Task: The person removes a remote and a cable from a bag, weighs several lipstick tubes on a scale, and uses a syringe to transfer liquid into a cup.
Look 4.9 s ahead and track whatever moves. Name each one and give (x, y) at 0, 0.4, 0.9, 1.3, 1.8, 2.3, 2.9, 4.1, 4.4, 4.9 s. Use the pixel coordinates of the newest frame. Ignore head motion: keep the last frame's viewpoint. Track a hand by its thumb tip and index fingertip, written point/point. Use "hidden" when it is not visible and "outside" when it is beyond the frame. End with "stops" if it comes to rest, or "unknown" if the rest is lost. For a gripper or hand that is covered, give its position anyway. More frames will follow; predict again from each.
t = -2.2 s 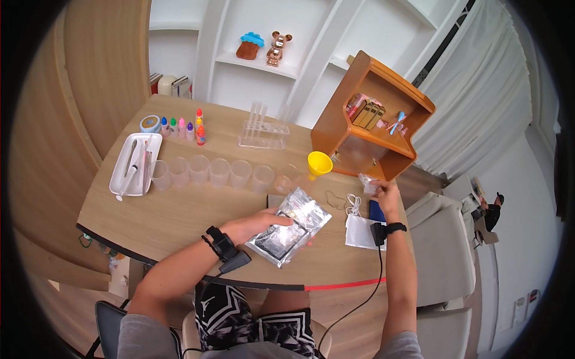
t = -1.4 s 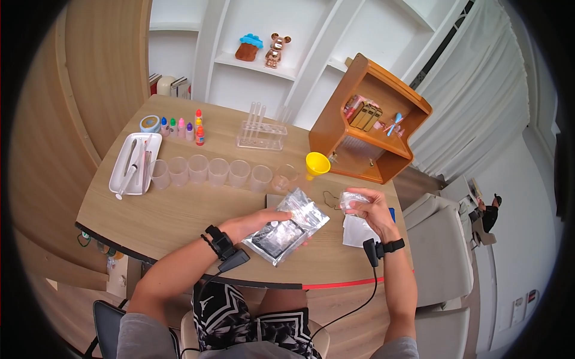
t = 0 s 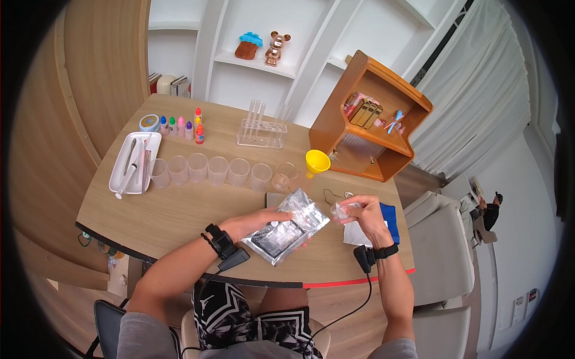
right hand: (343, 208)/(339, 203) (343, 209)/(338, 204) (344, 200)/(343, 204) (339, 202)/(342, 205) (346, 196)/(344, 202) (344, 211)/(338, 204) (335, 214)/(337, 210) (339, 204)/(342, 220) stops

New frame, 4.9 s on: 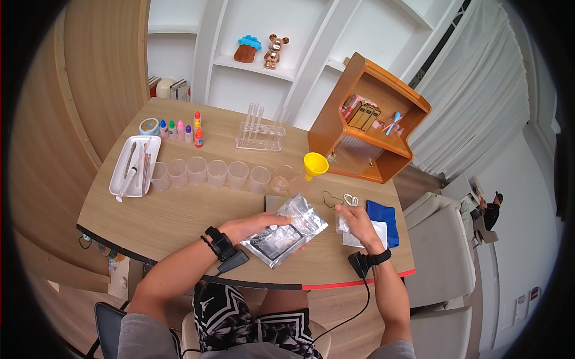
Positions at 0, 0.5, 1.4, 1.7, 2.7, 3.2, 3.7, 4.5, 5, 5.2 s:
left hand: (292, 221)/(303, 225) (292, 221)/(303, 225) (292, 222)/(302, 227) (292, 221)/(303, 226) (292, 222)/(302, 226) (292, 220)/(303, 227) (286, 201)/(306, 222) (286, 203)/(305, 225) (289, 208)/(304, 229) (289, 210)/(304, 231)

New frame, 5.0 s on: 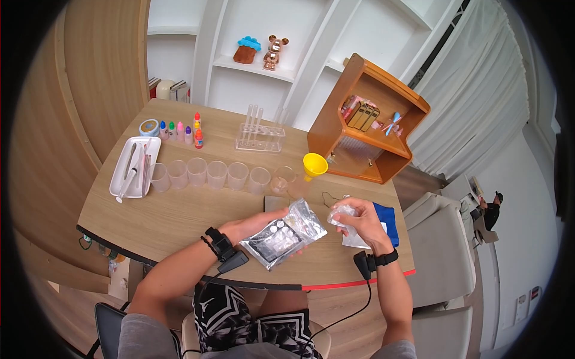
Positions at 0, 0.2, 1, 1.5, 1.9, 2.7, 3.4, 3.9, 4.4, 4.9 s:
silver foil zip bag with remote: (284, 235) (284, 235) (282, 240) (282, 242) (282, 242) stops
small clear plastic packet: (341, 215) (336, 218) (324, 221) (320, 224) (319, 227) (323, 231) (316, 231) (320, 233) stops
left hand: (288, 209)/(304, 230) (289, 211)/(304, 232) (290, 213)/(306, 237) (290, 215)/(306, 240) (290, 215)/(305, 240) (290, 216)/(304, 243) stops
right hand: (335, 216)/(334, 211) (329, 220)/(325, 213) (322, 226)/(313, 220) (314, 232)/(306, 224) (315, 232)/(305, 224) (322, 229)/(318, 223) (312, 229)/(316, 212) (316, 229)/(320, 216) (322, 233)/(325, 222) (314, 234)/(313, 226)

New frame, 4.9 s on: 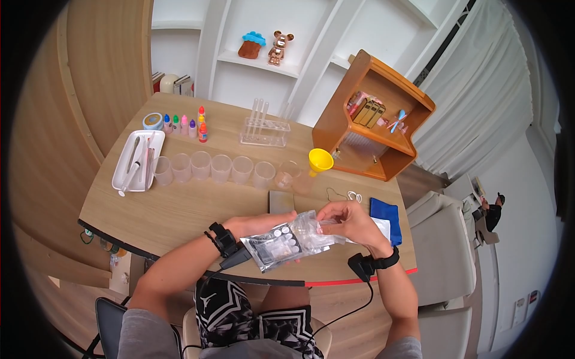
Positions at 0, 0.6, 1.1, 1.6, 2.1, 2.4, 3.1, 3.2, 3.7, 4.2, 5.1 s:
small clear plastic packet: (323, 233) (324, 240) (317, 238) (309, 242) (315, 240) (319, 231) (313, 233) (313, 231) (302, 237) (297, 243) (297, 238)
left hand: (294, 214)/(305, 239) (298, 218)/(307, 241) (297, 215)/(306, 240) (297, 219)/(307, 246) (296, 210)/(314, 230) (295, 212)/(311, 237) (297, 214)/(310, 243) (297, 211)/(312, 241) (295, 211)/(312, 242) (295, 214)/(310, 245) (295, 209)/(312, 238)
right hand: (319, 230)/(318, 221) (321, 241)/(315, 243) (314, 237)/(299, 231) (306, 248)/(292, 236) (319, 235)/(299, 229) (332, 223)/(323, 214) (318, 222)/(314, 218) (318, 218)/(315, 214) (309, 225)/(311, 213) (299, 234)/(305, 232) (313, 235)/(308, 234)

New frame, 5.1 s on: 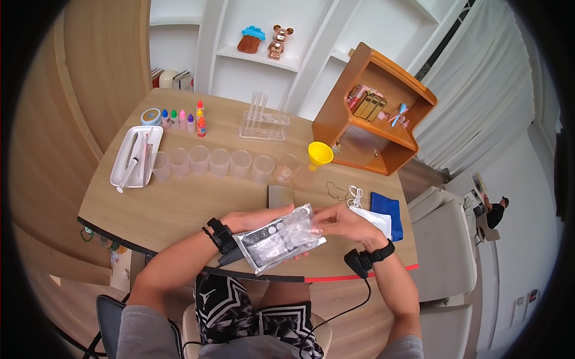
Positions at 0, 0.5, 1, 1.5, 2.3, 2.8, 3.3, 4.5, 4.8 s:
silver foil zip bag with remote: (279, 239) (278, 241) (278, 244) (280, 242) (278, 244) (276, 247) (287, 249) (293, 236) (292, 233)
white foil pouch: (372, 223) (372, 223) (372, 223) (372, 223) (372, 223) (372, 223) (372, 223) (390, 207) (383, 208)
left hand: (294, 204)/(312, 233) (294, 206)/(313, 230) (294, 208)/(308, 233) (291, 208)/(307, 221) (295, 206)/(311, 224) (295, 213)/(305, 229) (294, 252)/(308, 240) (300, 230)/(312, 229) (297, 218)/(301, 219)
right hand: (313, 230)/(308, 229) (307, 241)/(299, 236) (307, 242)/(297, 239) (303, 234)/(297, 238) (301, 232)/(293, 232) (297, 240)/(288, 240) (317, 240)/(304, 238) (393, 213)/(391, 212) (388, 211)/(389, 202)

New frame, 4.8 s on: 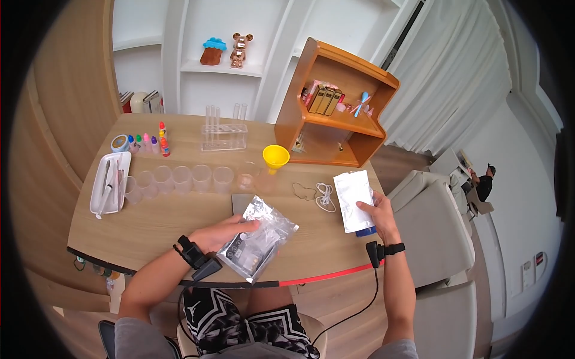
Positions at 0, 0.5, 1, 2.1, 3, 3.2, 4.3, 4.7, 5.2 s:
silver foil zip bag with remote: (257, 239) (257, 231) (258, 229) (256, 228) (264, 231) stops
left hand: (258, 224)/(267, 224) (256, 214)/(262, 214) (255, 210)/(264, 213) (250, 207)/(258, 212) (256, 216)/(263, 222) (251, 218)/(257, 226) (257, 209)/(248, 209) (258, 207)/(251, 206) (259, 209)/(254, 211)
right hand: (359, 203)/(359, 195) (367, 198)/(366, 190) (348, 191)/(346, 182) (277, 212)/(273, 207) (273, 215)/(276, 212) (272, 214)/(275, 207) (274, 215)/(277, 203) (271, 211)/(275, 197) (269, 215)/(269, 212)

